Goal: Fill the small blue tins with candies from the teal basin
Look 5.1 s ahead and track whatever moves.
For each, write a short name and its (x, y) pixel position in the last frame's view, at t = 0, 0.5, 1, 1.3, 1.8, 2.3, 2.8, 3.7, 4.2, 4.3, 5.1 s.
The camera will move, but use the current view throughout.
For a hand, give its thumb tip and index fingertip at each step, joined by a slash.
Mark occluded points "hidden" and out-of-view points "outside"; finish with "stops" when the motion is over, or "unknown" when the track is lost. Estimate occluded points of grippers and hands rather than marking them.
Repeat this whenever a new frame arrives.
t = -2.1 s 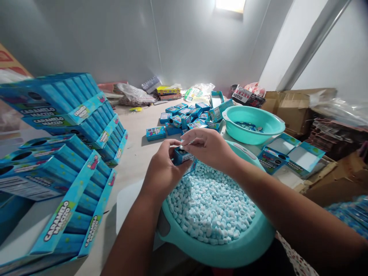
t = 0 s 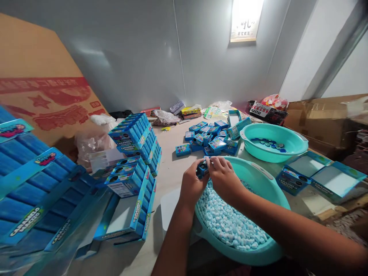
small blue candy tin: (202, 169) (200, 169) (197, 165) (163, 189) (176, 199) (176, 198) (176, 198) (191, 189) (193, 186) (190, 188) (169, 183)
left hand: (210, 172)/(206, 160) (207, 171)/(202, 159) (201, 168)/(190, 159) (169, 191)/(152, 173) (172, 205)/(166, 190) (155, 209)/(160, 190) (165, 204)/(164, 191) (193, 197)/(205, 190) (192, 198)/(206, 191) (192, 199)/(205, 193) (173, 189)/(165, 182)
right hand: (213, 171)/(206, 159) (210, 172)/(200, 160) (218, 167)/(211, 161) (203, 191)/(204, 184) (212, 206)/(207, 194) (216, 189)/(213, 185) (213, 188)/(211, 187) (209, 187)/(211, 184) (210, 186)/(213, 184) (210, 186)/(214, 184) (206, 195)/(205, 187)

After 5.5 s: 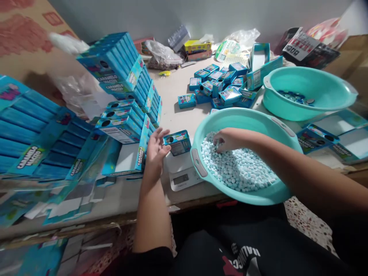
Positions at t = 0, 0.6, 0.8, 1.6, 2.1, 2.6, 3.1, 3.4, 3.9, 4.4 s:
small blue candy tin: (177, 143) (177, 143) (177, 143) (177, 143) (177, 143) (177, 143) (178, 138) (184, 137) (175, 145) (175, 145)
left hand: (170, 145)/(163, 128) (154, 143)/(157, 130) (157, 143)/(161, 131) (155, 140)/(161, 132) (154, 138)/(159, 132) (180, 146)/(174, 137) (179, 144)/(193, 131) (185, 145)/(182, 129) (176, 149)/(166, 136) (163, 149)/(162, 135)
right hand: (218, 152)/(214, 146) (219, 142)/(218, 140) (218, 139)/(217, 137) (218, 138)/(217, 137) (218, 135)/(217, 134) (211, 126)/(209, 126) (218, 122)/(216, 123) (217, 126)/(215, 125) (217, 130)/(216, 129) (216, 141)/(214, 138)

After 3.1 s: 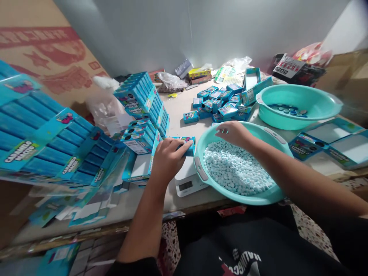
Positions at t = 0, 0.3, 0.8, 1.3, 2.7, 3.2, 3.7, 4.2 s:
small blue candy tin: (182, 146) (187, 145) (180, 153) (180, 153) (180, 153) (182, 142) (190, 146) (177, 152)
left hand: (184, 151)/(194, 140) (189, 152)/(185, 139) (181, 156)/(173, 146) (170, 156)/(169, 145) (175, 157)/(170, 145) (184, 151)/(179, 140) (188, 152)/(189, 140) (184, 157)/(171, 145)
right hand: (216, 132)/(215, 133) (215, 136)/(214, 135) (216, 140)/(216, 138) (216, 149)/(214, 147) (218, 157)/(215, 152) stops

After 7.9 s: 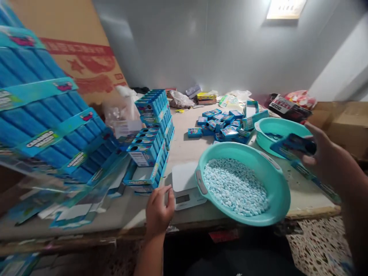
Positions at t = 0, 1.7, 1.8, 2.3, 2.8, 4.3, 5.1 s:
small blue candy tin: (294, 147) (184, 167) stops
handful of blue and white candies: hidden (225, 173) (223, 165) (188, 146) hidden hidden hidden
left hand: (170, 190)/(171, 185) (170, 187)/(168, 182) (169, 179)/(168, 174) (176, 152)/(181, 146) (176, 148)/(190, 153) (176, 151)/(183, 150) (185, 163)/(187, 158)
right hand: (291, 148)/(304, 124) (222, 175)/(222, 178) (219, 169)/(219, 172) (183, 151)/(183, 152) (183, 162)/(178, 162) unknown

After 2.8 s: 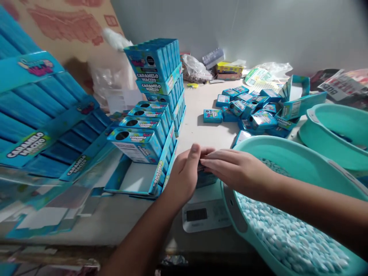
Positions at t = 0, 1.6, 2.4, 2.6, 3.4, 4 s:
left hand: (199, 143)/(217, 150) (198, 147)/(209, 146) (208, 167)/(209, 157) (215, 164)/(210, 162) (206, 152)/(208, 151) (207, 156)/(198, 128)

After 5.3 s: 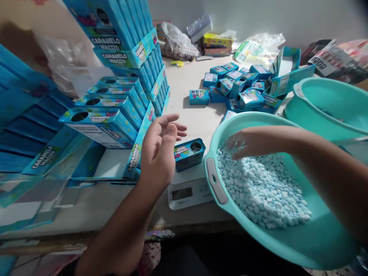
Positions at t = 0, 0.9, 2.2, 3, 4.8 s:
small blue candy tin: (189, 154) (189, 154) (189, 154) (189, 154) (85, 143)
left hand: (175, 123)/(180, 117) (182, 128)/(186, 121) (180, 127)/(186, 121) (178, 127)/(184, 119) (15, 164)/(34, 167)
right hand: (233, 153)/(227, 150) (229, 143)/(232, 148) (202, 134)/(198, 137) (241, 140)/(244, 144) (229, 141)/(223, 144)

